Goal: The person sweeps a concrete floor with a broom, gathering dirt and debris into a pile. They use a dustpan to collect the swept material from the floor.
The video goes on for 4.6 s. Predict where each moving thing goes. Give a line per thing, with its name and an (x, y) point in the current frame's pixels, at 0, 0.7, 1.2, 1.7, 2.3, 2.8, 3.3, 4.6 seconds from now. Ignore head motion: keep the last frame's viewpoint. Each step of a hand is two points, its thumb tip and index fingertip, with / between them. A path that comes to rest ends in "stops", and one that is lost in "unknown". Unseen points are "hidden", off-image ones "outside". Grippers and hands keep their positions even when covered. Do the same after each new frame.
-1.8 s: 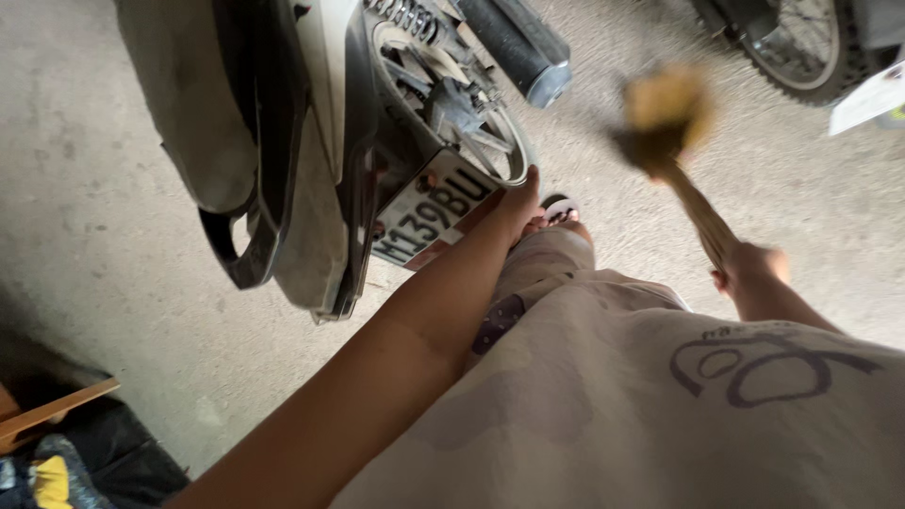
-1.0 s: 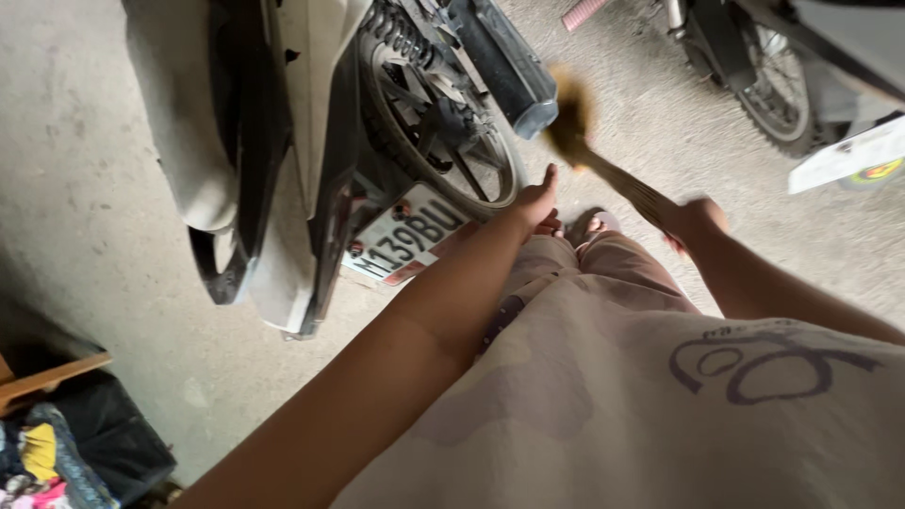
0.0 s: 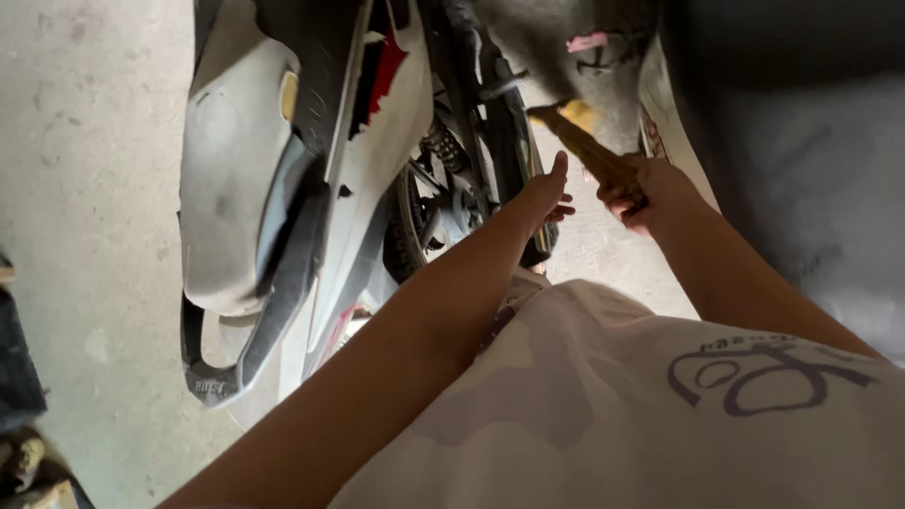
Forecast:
straw hand broom: (577, 139) outside outside (548, 58) (558, 156) (596, 271) (685, 466) (510, 356)
left hand: (563, 153)/(570, 182) outside/(541, 17) outside (516, 23)/(540, 43) (517, 129)/(545, 141) (560, 248)/(580, 254) (575, 363)/(591, 370) (549, 375)/(557, 391)
right hand: (626, 162)/(604, 166) outside outside (596, 84)/(585, 90) (605, 190)/(589, 195) (652, 318)/(639, 327) (696, 495)/(690, 497) (544, 432)/(558, 433)

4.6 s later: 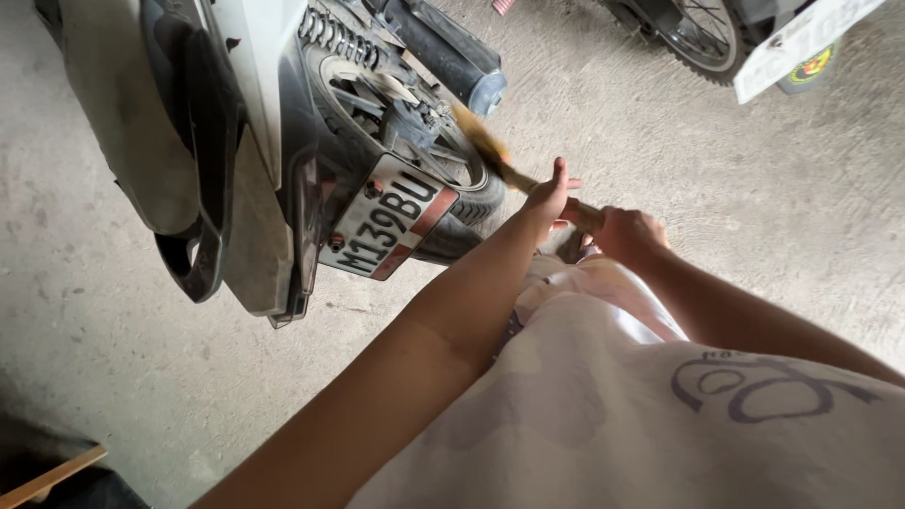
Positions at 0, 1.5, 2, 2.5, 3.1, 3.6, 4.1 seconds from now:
straw hand broom: (516, 178) (902, 218) (809, 197) outside outside outside outside
left hand: (559, 161)/(582, 184) (680, 135)/(667, 170) (820, 151)/(782, 184) (899, 88)/(857, 134) outside/(900, 59) outside outside
right hand: (593, 223)/(609, 221) (892, 248)/(875, 278) (865, 266)/(871, 287) outside outside outside outside

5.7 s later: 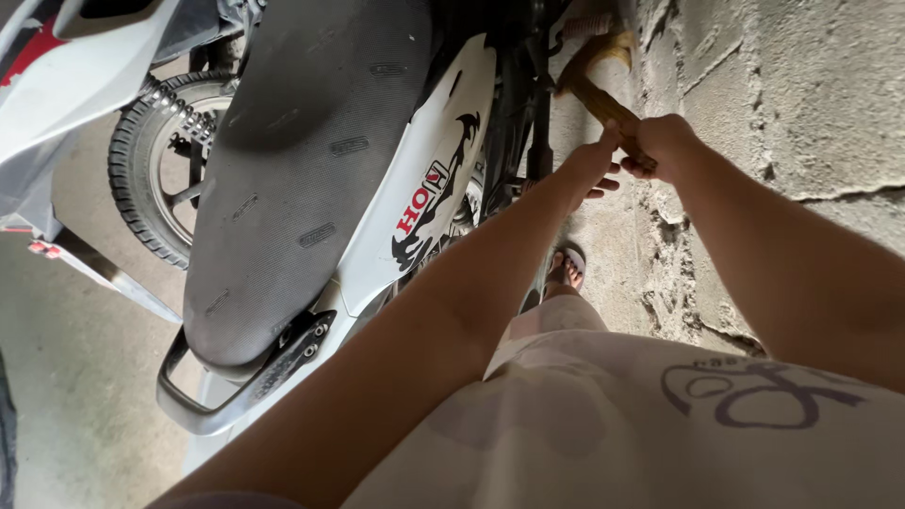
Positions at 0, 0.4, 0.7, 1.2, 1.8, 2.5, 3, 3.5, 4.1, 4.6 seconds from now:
straw hand broom: (591, 93) (611, 185) (600, 281) (592, 387) outside (462, 400) outside (462, 441) outside outside
left hand: (612, 126)/(617, 149) (598, 171)/(606, 196) (567, 248)/(577, 267) (561, 330)/(565, 339) (550, 464)/(550, 465) (480, 430)/(477, 431) (475, 452)/(470, 451) (496, 491)/(487, 481) outside (570, 498)/(543, 478)
right hand: (631, 132)/(631, 145) (648, 232)/(643, 239) (633, 343)/(623, 350) (616, 453)/(604, 458) outside (463, 469)/(466, 482) outside outside outside outside

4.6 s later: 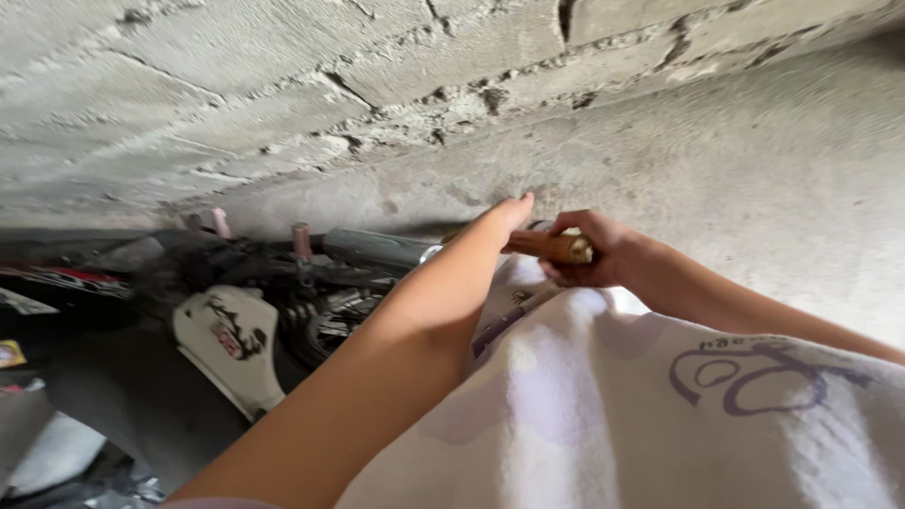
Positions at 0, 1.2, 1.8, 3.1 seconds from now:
straw hand broom: (534, 243) (536, 154) outside (888, 167)
left hand: (532, 186)/(537, 213) (599, 151)/(583, 168) (756, 116)/(724, 142) (901, 175)/(854, 180)
right hand: (550, 229)/(546, 242) (586, 199)/(583, 205) outside outside

